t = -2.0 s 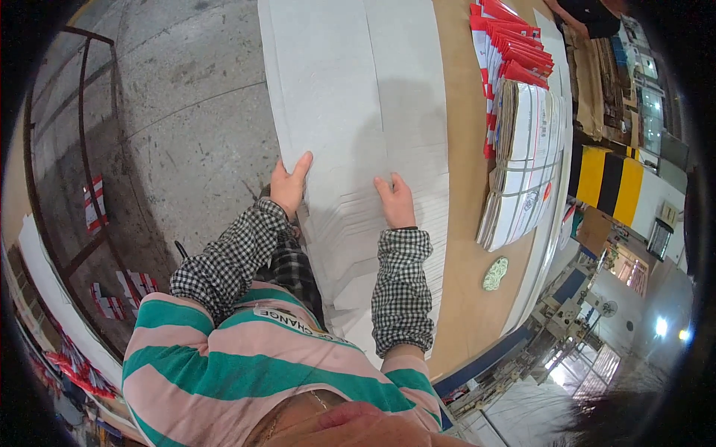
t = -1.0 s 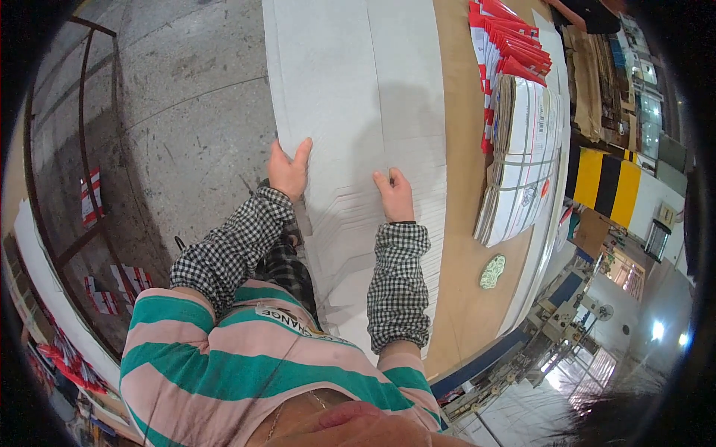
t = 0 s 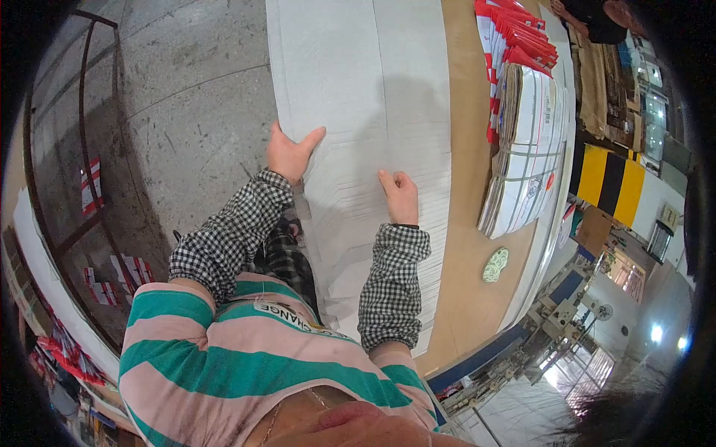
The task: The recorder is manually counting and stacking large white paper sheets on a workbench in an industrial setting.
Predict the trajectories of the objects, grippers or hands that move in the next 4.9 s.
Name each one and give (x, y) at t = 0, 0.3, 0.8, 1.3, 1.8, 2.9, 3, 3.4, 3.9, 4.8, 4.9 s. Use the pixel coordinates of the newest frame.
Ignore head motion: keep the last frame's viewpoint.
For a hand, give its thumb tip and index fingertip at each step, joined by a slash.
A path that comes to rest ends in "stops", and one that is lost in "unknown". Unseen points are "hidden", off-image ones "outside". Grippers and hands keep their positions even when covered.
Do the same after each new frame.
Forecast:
stack of white die-cut paper sheets: (343, 240) (344, 240) (342, 244) (345, 256) (344, 260) (343, 268) (344, 266) (345, 266) (347, 269) (345, 277) (345, 278)
left hand: (321, 130)/(287, 119) (323, 131)/(285, 118) (325, 131)/(276, 108) (325, 156)/(279, 132) (321, 152)/(285, 137) (326, 157)/(283, 137) (327, 157)/(285, 137) (327, 159)/(283, 137) (331, 160)/(283, 135) (319, 168)/(299, 161) (320, 170)/(299, 163)
right hand: (382, 170)/(392, 187) (383, 171)/(392, 188) (380, 175)/(393, 191) (382, 188)/(391, 197) (378, 185)/(389, 197) (380, 198)/(391, 211) (379, 196)/(389, 208) (379, 195)/(387, 206) (379, 197)/(393, 211) (379, 199)/(387, 209) (379, 201)/(387, 210)

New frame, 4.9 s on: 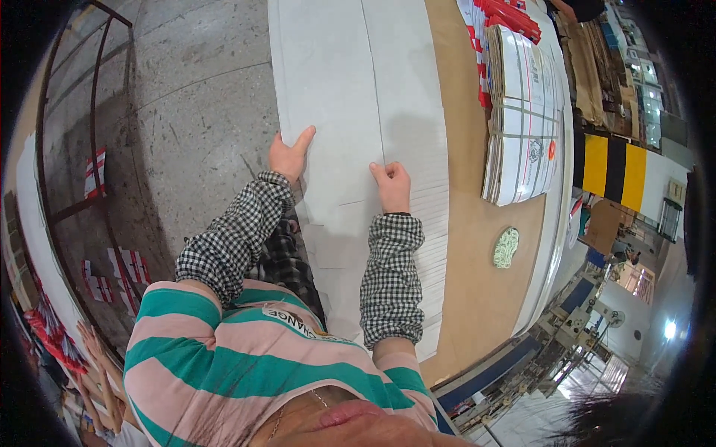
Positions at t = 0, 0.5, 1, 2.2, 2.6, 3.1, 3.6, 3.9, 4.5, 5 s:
stack of white die-cut paper sheets: (338, 250) (340, 247) (342, 250) (344, 264) (343, 266) (345, 269) stops
left hand: (311, 130)/(292, 131) (318, 136)/(296, 134) (317, 138)/(293, 132) (319, 154)/(294, 149) (322, 154)/(290, 141) (323, 154)/(288, 143) (323, 164)/(298, 156) (324, 166)/(298, 155) (324, 173)/(292, 159) (327, 176)/(298, 165)
right hand: (372, 164)/(381, 176) (378, 170)/(387, 181) (376, 171)/(386, 186) (375, 191)/(387, 201) (378, 189)/(387, 201) (378, 191)/(386, 200) (380, 196)/(386, 206) (379, 196)/(388, 209) (380, 199)/(390, 214) (376, 204)/(388, 215)

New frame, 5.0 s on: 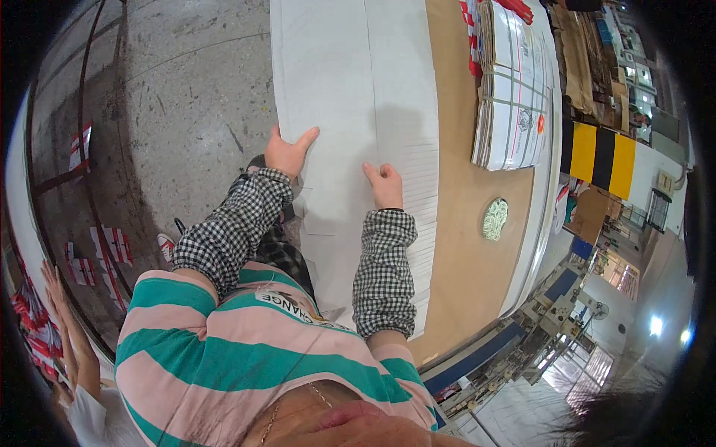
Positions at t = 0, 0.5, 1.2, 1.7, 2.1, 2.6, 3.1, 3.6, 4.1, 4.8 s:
stack of white die-cut paper sheets: (333, 235) (334, 236) (335, 238) (335, 241) (336, 245) (335, 247) (327, 246) (324, 249) stops
left hand: (315, 132)/(286, 123) (317, 133)/(280, 121) (317, 135)/(277, 117) (317, 135)/(278, 119) (315, 148)/(281, 135) (310, 146)/(287, 139) (305, 149)/(284, 140) (300, 179)/(300, 172) (292, 159)/(285, 146) (297, 158)/(292, 153)
right hand: (365, 164)/(376, 177) (367, 168)/(380, 184) (368, 168)/(376, 185) (367, 172)/(382, 190) (365, 186)/(378, 188) (414, 203)/(419, 193) (360, 172)/(365, 175) (358, 189)/(362, 183) (402, 276)/(420, 278) (401, 274)/(420, 277)

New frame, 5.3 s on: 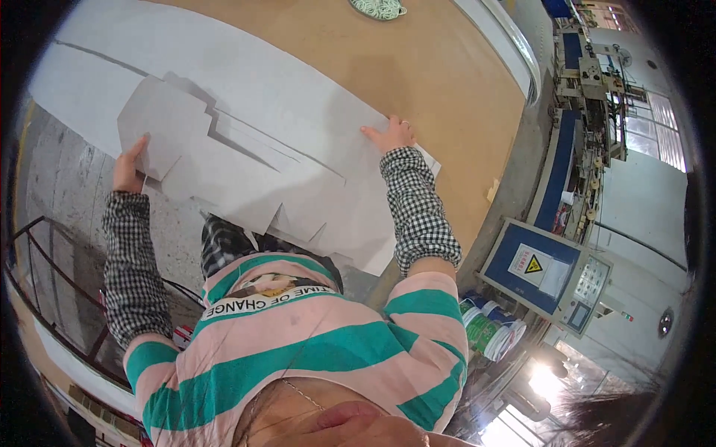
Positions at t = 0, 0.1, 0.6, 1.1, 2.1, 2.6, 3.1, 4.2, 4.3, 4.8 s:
stack of white die-cut paper sheets: (246, 186) (248, 183) (260, 186) (266, 189) (261, 183) (273, 184) (253, 163) stops
left hand: (144, 135)/(149, 137) (146, 141)/(148, 143) (162, 139)/(154, 136) (160, 138)/(151, 135) (145, 138)/(150, 141) (161, 139)/(156, 137) (170, 137)/(176, 134) (163, 133)/(163, 146) (163, 134)/(163, 146) (169, 128)/(162, 143)
right hand: (364, 130)/(394, 118) (362, 128)/(391, 114) (367, 129)/(396, 116) (371, 129)/(401, 115) (384, 134)/(410, 122) (391, 138)/(417, 127) (271, 91)/(283, 76) (235, 98)/(248, 96) stops

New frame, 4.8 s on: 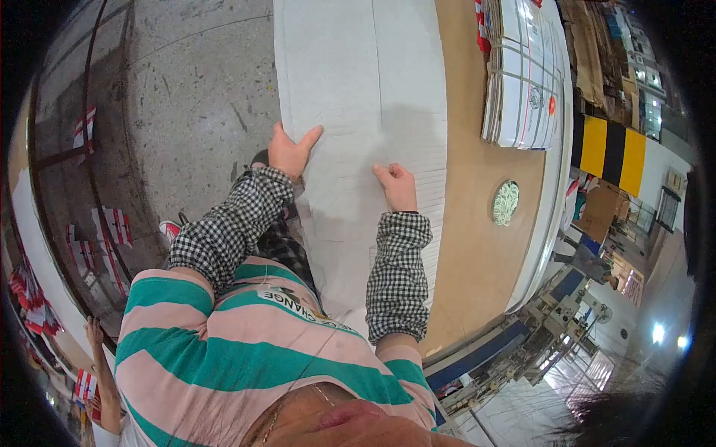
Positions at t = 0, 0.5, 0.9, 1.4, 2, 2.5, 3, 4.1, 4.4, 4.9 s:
stack of white die-cut paper sheets: (341, 232) (342, 236) (340, 236) (339, 241) (341, 245) stops
left hand: (314, 127)/(289, 119) (318, 126)/(285, 116) (321, 127)/(281, 115) (318, 147)/(280, 131) (316, 153)/(293, 143) (315, 150)/(300, 145) (318, 153)/(299, 145) (321, 158)/(298, 140) (323, 158)/(301, 141) (319, 174)/(305, 164)
right hand: (374, 166)/(381, 175) (374, 165)/(382, 176) (372, 165)/(388, 178) (376, 173)/(386, 176) (375, 187)/(385, 194) (373, 183)/(380, 187) (376, 190)/(382, 193) (374, 191)/(385, 203) (374, 192)/(383, 202) (375, 203)/(379, 209)

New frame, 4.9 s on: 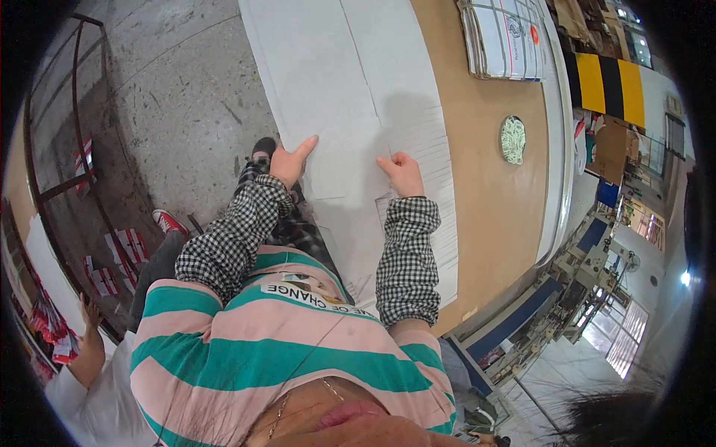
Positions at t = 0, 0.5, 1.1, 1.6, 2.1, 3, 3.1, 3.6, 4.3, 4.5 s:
left hand: (314, 137)/(300, 134) (312, 139)/(300, 137) (311, 136)/(300, 132) (312, 136)/(298, 136) (317, 148)/(302, 144) (318, 148)/(306, 145) (316, 147)/(302, 145) (319, 149)/(301, 145) (314, 146)/(294, 141) (311, 145)/(279, 133)
right hand: (377, 159)/(383, 166) (376, 157)/(384, 168) (380, 162)/(384, 168) (377, 161)/(381, 164) (386, 167)/(388, 174) (377, 161)/(382, 169) (378, 165)/(385, 174) (384, 172)/(387, 181) stops

